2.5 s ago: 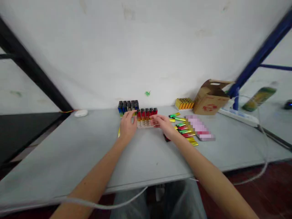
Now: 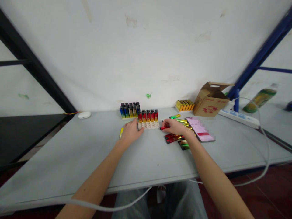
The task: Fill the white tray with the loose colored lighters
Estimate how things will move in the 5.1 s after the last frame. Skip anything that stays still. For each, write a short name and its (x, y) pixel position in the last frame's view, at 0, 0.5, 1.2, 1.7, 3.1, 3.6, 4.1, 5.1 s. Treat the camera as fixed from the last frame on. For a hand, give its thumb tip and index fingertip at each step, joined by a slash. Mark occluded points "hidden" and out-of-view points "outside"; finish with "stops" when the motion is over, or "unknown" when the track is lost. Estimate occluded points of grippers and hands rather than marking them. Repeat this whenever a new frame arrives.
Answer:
red and gold lighter: (166, 127) (163, 122) (160, 121) (161, 119) (152, 122) (152, 123) (152, 123) (143, 120)
left hand: (142, 128)/(140, 122) (142, 128)/(139, 121) (142, 127)/(140, 122) (139, 122)/(137, 118) (157, 126)/(155, 128) (157, 128)/(155, 129) (156, 129)/(153, 129) (148, 122)/(147, 121)
right hand: (164, 130)/(163, 129) (160, 116)/(159, 118) (156, 122)/(154, 121) (158, 116)/(154, 118) (156, 118)/(153, 120) (156, 120)/(154, 123) (155, 121)/(154, 124) (166, 111)/(157, 115)

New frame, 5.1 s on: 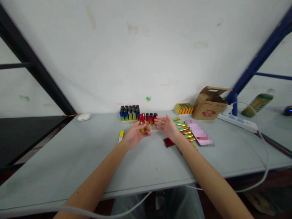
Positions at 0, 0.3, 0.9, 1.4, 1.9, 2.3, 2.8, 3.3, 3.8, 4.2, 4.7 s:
red and gold lighter: (142, 123) (140, 124) (138, 126) (138, 127) (139, 127) (139, 128) (140, 127) (140, 127) (148, 128) (149, 130) (158, 119)
left hand: (147, 125)/(146, 124) (143, 125)/(145, 124) (134, 116)/(141, 128) (137, 120)/(138, 132) (138, 122)/(139, 131) (139, 121)/(140, 131) (139, 119)/(141, 131) (140, 121)/(145, 124) (150, 123)/(156, 130) (154, 126)/(156, 132) (146, 120)/(149, 125)
right hand: (165, 115)/(156, 118) (169, 113)/(159, 117) (166, 115)/(158, 118) (165, 116)/(157, 119) (165, 116)/(157, 119) (165, 115)/(157, 119) (165, 115)/(157, 119) (165, 115)/(157, 119) (155, 121)/(152, 121) (151, 126)/(151, 127) (159, 117)/(159, 116)

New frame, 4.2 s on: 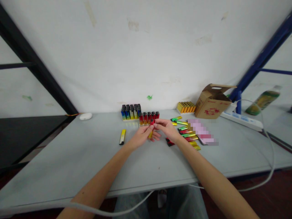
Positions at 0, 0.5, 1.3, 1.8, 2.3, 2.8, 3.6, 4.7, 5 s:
red and gold lighter: (151, 129) (159, 118) (158, 120) (158, 120) (158, 120) (158, 120) hidden hidden hidden
red and gold lighter: (168, 140) (168, 140) (168, 140) (168, 140) (172, 138) (166, 130) (162, 122) (148, 123) (148, 124)
left hand: (156, 125)/(158, 131) (148, 119)/(151, 124) (148, 119)/(150, 126) (149, 121)/(150, 126) (148, 121)/(149, 125) (148, 121)/(149, 124) (152, 124)/(154, 127) (147, 126)/(148, 129) (147, 126)/(148, 130)
right hand: (153, 125)/(153, 126) (161, 116)/(161, 115) (161, 121)/(159, 114) (166, 118)/(162, 117) (170, 139)/(169, 135) (162, 131)/(163, 129) (164, 114)/(155, 119) (157, 120)/(152, 119) (154, 123)/(151, 121)

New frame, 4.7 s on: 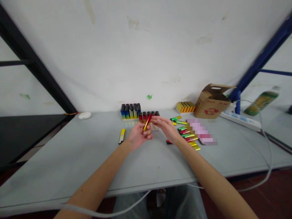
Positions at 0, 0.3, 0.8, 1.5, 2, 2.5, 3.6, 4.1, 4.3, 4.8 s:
red and gold lighter: (147, 122) (147, 124) (154, 122) (154, 124) (153, 125) (153, 123) (151, 123) (143, 124) (143, 123) (140, 125)
left hand: (146, 125)/(148, 129) (146, 125)/(148, 130) (157, 127)/(155, 130) (159, 130)/(158, 132) (159, 131)/(158, 133) (158, 129)/(157, 133) (156, 127)/(156, 129) (149, 123)/(152, 126) (148, 124)/(150, 123) (139, 115)/(146, 125)
right hand: (157, 120)/(152, 118) (154, 122)/(151, 120) (157, 118)/(153, 124) (157, 119)/(150, 121) (158, 119)/(154, 125) (161, 119)/(151, 123) (164, 113)/(156, 116) (168, 113)/(158, 113) stops

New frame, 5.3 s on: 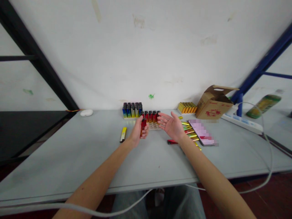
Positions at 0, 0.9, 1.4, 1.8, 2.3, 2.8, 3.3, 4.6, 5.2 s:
red and gold lighter: (143, 125) (143, 124) (142, 124) (142, 124) (142, 124) (145, 125) (148, 126) (163, 120) (154, 121)
left hand: (143, 115)/(145, 129) (141, 116)/(143, 129) (141, 116)/(143, 128) (141, 118)/(143, 128) (137, 114)/(145, 126) (140, 115)/(149, 123) (149, 117)/(151, 123) (152, 125)/(152, 122) (151, 126)/(153, 125)
right hand: (169, 113)/(160, 113) (169, 113)/(160, 114) (170, 113)/(160, 114) (170, 113)/(160, 114) (170, 113)/(159, 114) (170, 112)/(160, 114) (165, 114)/(159, 116) (159, 120)/(157, 116) (157, 121)/(155, 118)

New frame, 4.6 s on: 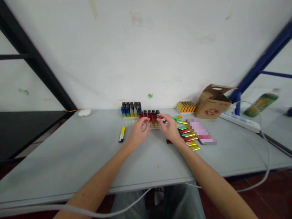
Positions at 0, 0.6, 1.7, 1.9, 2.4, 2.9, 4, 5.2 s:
red and gold lighter: (162, 120) (153, 121) (154, 119) (154, 119) (154, 119) (154, 119) hidden hidden
red and gold lighter: (170, 141) (170, 141) (170, 141) (170, 141) (176, 141) (166, 133) (165, 122) (161, 120)
left hand: (150, 125)/(151, 121) (150, 125)/(152, 124) (152, 128)/(152, 115) (151, 127)/(152, 118) (152, 133)/(154, 132) (152, 132)/(155, 131) (153, 133)/(156, 130) (153, 134)/(156, 130)
right hand: (158, 119)/(156, 116) (156, 121)/(154, 118) (162, 118)/(159, 117) (166, 116)/(164, 117) (169, 143)/(167, 136) (164, 139)/(163, 136) (159, 116)/(154, 118) (161, 115)/(155, 116)

